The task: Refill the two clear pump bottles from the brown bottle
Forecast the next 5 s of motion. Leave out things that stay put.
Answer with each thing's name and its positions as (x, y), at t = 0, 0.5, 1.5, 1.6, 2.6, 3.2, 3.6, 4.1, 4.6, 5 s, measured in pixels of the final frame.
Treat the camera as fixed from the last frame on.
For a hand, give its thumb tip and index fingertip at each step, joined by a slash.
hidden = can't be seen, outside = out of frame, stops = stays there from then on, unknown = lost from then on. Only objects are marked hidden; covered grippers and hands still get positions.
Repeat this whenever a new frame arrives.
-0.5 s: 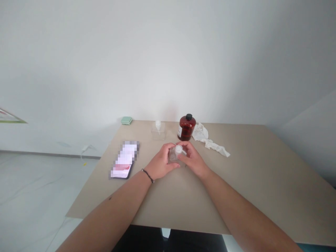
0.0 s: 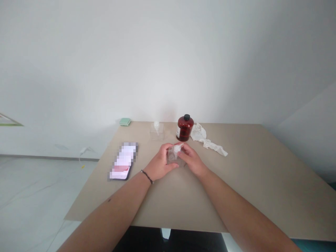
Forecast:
left hand: (177, 165)/(173, 146) (180, 164)/(182, 144) (179, 164)/(179, 146) (179, 164)/(180, 146) (180, 164)/(181, 143) stops

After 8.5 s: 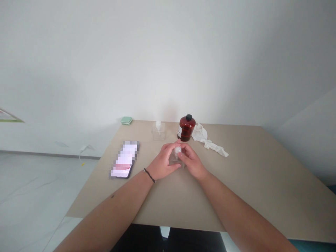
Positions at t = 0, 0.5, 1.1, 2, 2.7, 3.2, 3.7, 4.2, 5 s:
white pump head: (178, 150) (178, 151) (178, 150) (178, 151) (178, 151) (178, 150) (173, 152) (171, 153) (183, 155)
left hand: (179, 165)/(181, 145) (180, 165)/(181, 144) (179, 165)/(181, 143) (180, 165)/(181, 143) (180, 165)/(181, 143) (180, 167)/(173, 138) stops
right hand: (178, 152)/(178, 150) (178, 152)/(175, 148) (177, 153)/(178, 148) (177, 153)/(178, 149) (178, 153)/(177, 149) (176, 154)/(177, 147) (177, 152)/(178, 146) (179, 150)/(179, 146) (193, 152)/(196, 150)

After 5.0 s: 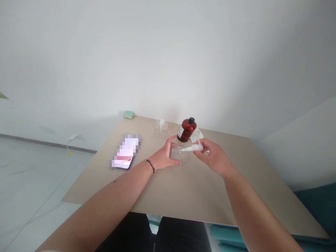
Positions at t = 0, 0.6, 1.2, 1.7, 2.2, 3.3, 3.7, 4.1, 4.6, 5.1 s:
white pump head: (195, 148) (218, 136) (211, 140) stops
brown bottle: (187, 130) (187, 130) (187, 130) (187, 130) (187, 130) (187, 130) (187, 130) (186, 131) (199, 124) (217, 188)
black bottle cap: (192, 120) (192, 120) (192, 120) (192, 120) (192, 120) (192, 120) (192, 120) (191, 120) (211, 114) (235, 179)
left hand: (181, 165)/(175, 136) (181, 165)/(175, 137) (180, 164)/(174, 138) (179, 164)/(174, 138) (179, 164)/(174, 138) (181, 166)/(175, 138) (180, 164)/(174, 138) (181, 164)/(176, 137) (179, 165)/(175, 137) (181, 158)/(175, 132)
right hand: (194, 151)/(196, 150) (216, 137)/(215, 137) (206, 141)/(208, 140) (207, 142)/(210, 139) (212, 140)/(213, 137) (194, 142)/(192, 138) (194, 142)/(192, 142) (188, 121)/(192, 116) (205, 113)/(208, 115) (229, 177)/(229, 172)

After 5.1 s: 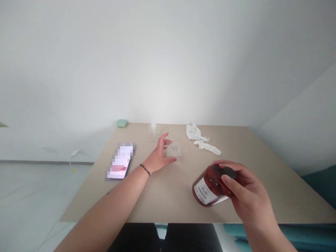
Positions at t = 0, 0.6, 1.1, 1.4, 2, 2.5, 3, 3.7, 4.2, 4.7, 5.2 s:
clear square bottle: (174, 150) (175, 142) (176, 140) stops
brown bottle: (212, 185) (207, 211) (189, 168) (177, 153) (176, 156) stops
black bottle cap: (227, 174) (221, 199) (196, 156) (181, 145) (180, 148) (180, 149) (180, 148) (180, 148) (180, 148) (181, 145) (196, 148)
left hand: (176, 159)/(167, 133) (177, 149)/(171, 128) (170, 153)/(170, 139) (185, 169)/(174, 144) (182, 168)/(175, 148) stops
right hand: (221, 173)/(222, 168) (214, 202)/(213, 192) (189, 159)/(189, 153) (177, 147)/(178, 142) (179, 150)/(177, 146) (182, 150)/(182, 143) (185, 149)/(181, 143) (181, 151)/(181, 143) (179, 149)/(178, 144) (185, 143)/(179, 142) (195, 153)/(195, 148)

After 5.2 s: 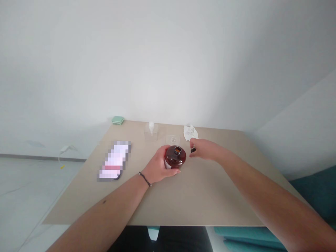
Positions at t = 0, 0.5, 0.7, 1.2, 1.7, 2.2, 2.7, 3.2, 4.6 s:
clear square bottle: (173, 141) (173, 141) (173, 141) (173, 141) (173, 141) (172, 142) (168, 151) (168, 159) (168, 159)
brown bottle: (175, 157) (175, 157) (174, 158) (174, 157) (175, 160) (176, 161) (190, 155) stops
left hand: (179, 171)/(173, 148) (179, 171)/(173, 148) (179, 171)/(172, 148) (179, 172)/(172, 148) (166, 147)/(161, 141) (170, 152)/(166, 135) (167, 159)/(162, 143) (166, 170)/(163, 151) (166, 173)/(164, 151)
right hand: (192, 155)/(192, 150) (185, 153)/(187, 152) (186, 153)/(187, 152) (186, 155)/(187, 150) (181, 171)/(180, 145) (174, 175)/(179, 148) (188, 165)/(192, 140) (188, 164)/(189, 142) (196, 162)/(183, 146)

